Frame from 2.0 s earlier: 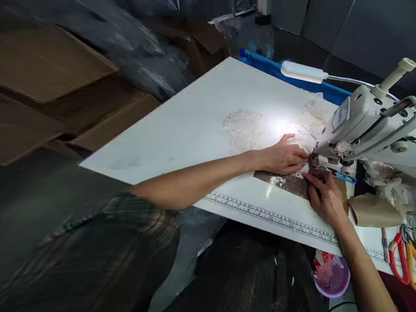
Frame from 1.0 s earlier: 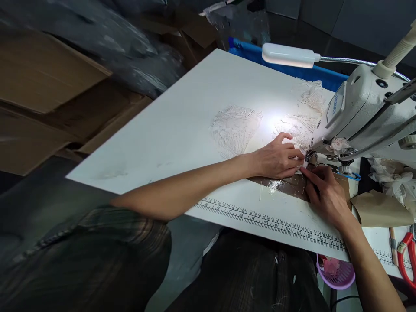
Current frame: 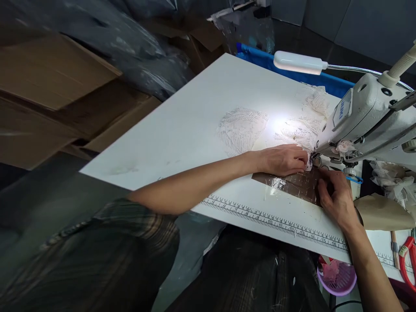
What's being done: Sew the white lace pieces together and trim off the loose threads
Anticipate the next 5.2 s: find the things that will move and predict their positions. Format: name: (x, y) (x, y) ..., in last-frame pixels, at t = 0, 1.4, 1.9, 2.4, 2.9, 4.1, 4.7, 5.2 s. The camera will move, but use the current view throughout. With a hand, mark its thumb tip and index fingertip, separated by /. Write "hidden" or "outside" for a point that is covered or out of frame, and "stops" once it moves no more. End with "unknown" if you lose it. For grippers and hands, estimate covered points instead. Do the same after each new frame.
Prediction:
white lace piece: (302, 146) (303, 144) (303, 139) (300, 136) (298, 136) (299, 157) stops
blue thread snips: (354, 179) (354, 179) (347, 175) (324, 169) (313, 163) (309, 202) (354, 175) (354, 175)
left hand: (304, 169)/(300, 171) (305, 168)/(304, 168) (309, 161)/(309, 157) (309, 163)/(314, 147) (302, 156)/(314, 147) (304, 163)/(309, 158) (305, 157)/(306, 159) (297, 150)/(299, 151)
right hand: (320, 180)/(316, 168) (334, 176)/(324, 173) (345, 174)/(343, 172) (323, 169)/(321, 178) (310, 164)/(315, 166) (313, 196)/(313, 199) (311, 177)/(304, 166) (312, 177)/(303, 166)

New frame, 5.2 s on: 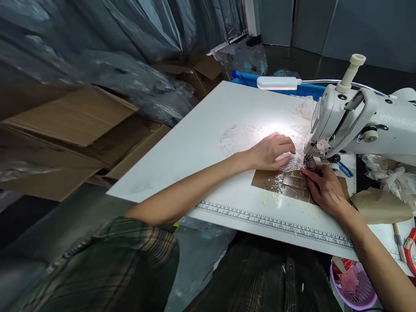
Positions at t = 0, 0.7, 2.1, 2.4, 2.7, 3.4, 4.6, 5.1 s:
white lace piece: (292, 159) (293, 153) (290, 150) (289, 151) (290, 150) (287, 147) (289, 143) (289, 140)
left hand: (290, 154)/(292, 154) (296, 166)/(296, 171) (297, 170)/(298, 173) (295, 174)/(299, 174) (296, 176)/(296, 176) (295, 179)/(297, 175) (297, 177)/(299, 165) (297, 162)/(302, 160)
right hand: (308, 178)/(299, 169) (310, 180)/(300, 173) (312, 176)/(302, 168) (320, 170)/(309, 165) (312, 176)/(302, 169) (309, 177)/(303, 168) (317, 170)/(315, 168) (315, 177)/(313, 166)

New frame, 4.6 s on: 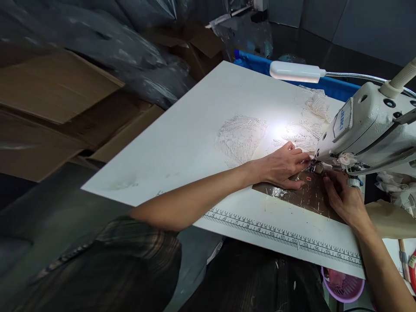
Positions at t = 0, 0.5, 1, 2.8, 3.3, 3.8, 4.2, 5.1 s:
white lace piece: hidden hidden hidden (272, 184) (291, 228) (292, 176) (299, 181) (295, 176)
left hand: (303, 181)/(305, 168) (303, 165)/(308, 163) (321, 128)/(318, 130) (271, 163)/(269, 166) (309, 216)/(322, 220) (294, 149)/(297, 147) (302, 189)/(309, 175) (305, 187)/(304, 186)

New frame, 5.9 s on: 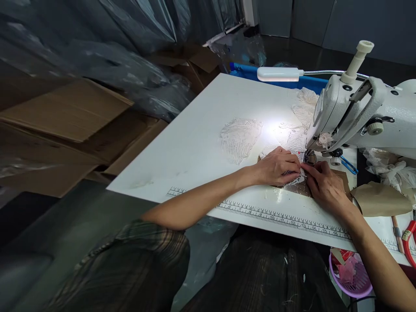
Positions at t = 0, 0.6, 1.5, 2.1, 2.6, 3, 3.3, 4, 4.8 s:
white lace piece: (292, 169) (291, 169) (287, 166) (289, 166) (291, 166) (291, 163) (291, 163) (294, 157) (294, 157)
left hand: (299, 174)/(298, 176) (298, 173)/(293, 177) (295, 172)/(300, 175) (295, 169)/(297, 167) (298, 170)/(296, 168) (297, 165)/(303, 165) stops
right hand: (307, 175)/(301, 164) (311, 175)/(302, 166) (311, 182)/(298, 175) (310, 182)/(298, 176) (310, 182)/(298, 173) stops

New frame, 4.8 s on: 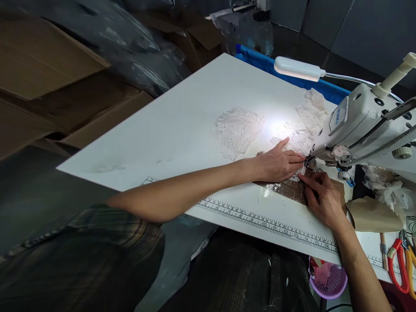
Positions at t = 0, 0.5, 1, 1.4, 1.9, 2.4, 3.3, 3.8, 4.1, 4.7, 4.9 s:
white lace piece: (294, 161) (293, 157) (296, 157) (297, 153) (298, 151) (298, 147) (292, 143) (291, 140) (292, 140) (293, 160) (294, 160)
blue thread snips: (349, 181) (349, 181) (349, 181) (349, 181) (349, 181) (349, 172) (312, 164) (310, 160) (308, 160) (341, 180) (344, 181)
left hand: (297, 169)/(304, 170) (297, 166)/(305, 165) (300, 157)/(303, 154) (300, 168)/(299, 171) (298, 168)/(299, 170) (292, 168)/(300, 178) (300, 161)/(307, 151) (302, 161)/(306, 148) (301, 162)/(306, 146) (303, 150)/(302, 153) (301, 152)/(299, 155)
right hand: (307, 185)/(297, 176) (308, 182)/(299, 171) (324, 175)/(318, 169) (321, 177)/(317, 169) (314, 180)/(306, 171) (346, 172)/(342, 175) (307, 167)/(313, 171) (306, 162)/(310, 168) (305, 160)/(309, 165) (333, 176)/(331, 174) (327, 172)/(323, 171)

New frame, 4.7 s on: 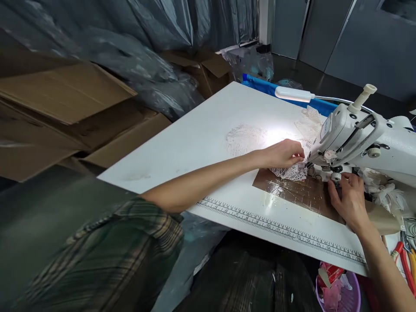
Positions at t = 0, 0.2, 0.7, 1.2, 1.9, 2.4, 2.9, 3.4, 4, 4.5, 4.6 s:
white lace piece: (292, 167) (294, 168) (297, 166) (295, 167) (295, 167) (297, 161) (297, 159) (297, 156) (296, 153) stops
blue thread snips: (338, 185) (341, 185) (348, 187) (348, 187) (348, 187) (348, 187) (348, 187) (348, 187) (348, 187) hidden hidden
left hand: (301, 157)/(301, 161) (300, 161)/(299, 164) (299, 177)/(293, 179) (299, 173)/(301, 175) (299, 172)/(301, 176) (299, 175)/(299, 177) (299, 177)/(296, 180) (298, 178)/(293, 180) (297, 177)/(298, 174) (296, 180)/(298, 171) (297, 180)/(299, 170)
right hand: (330, 181)/(329, 179) (324, 178)/(321, 178) (325, 179)/(321, 179) (323, 180)/(319, 182) (319, 181)/(315, 180) (309, 182)/(302, 175) (322, 181)/(315, 174) (309, 186)/(301, 176) (309, 185)/(304, 174) (324, 172)/(318, 177) (328, 176)/(326, 173)

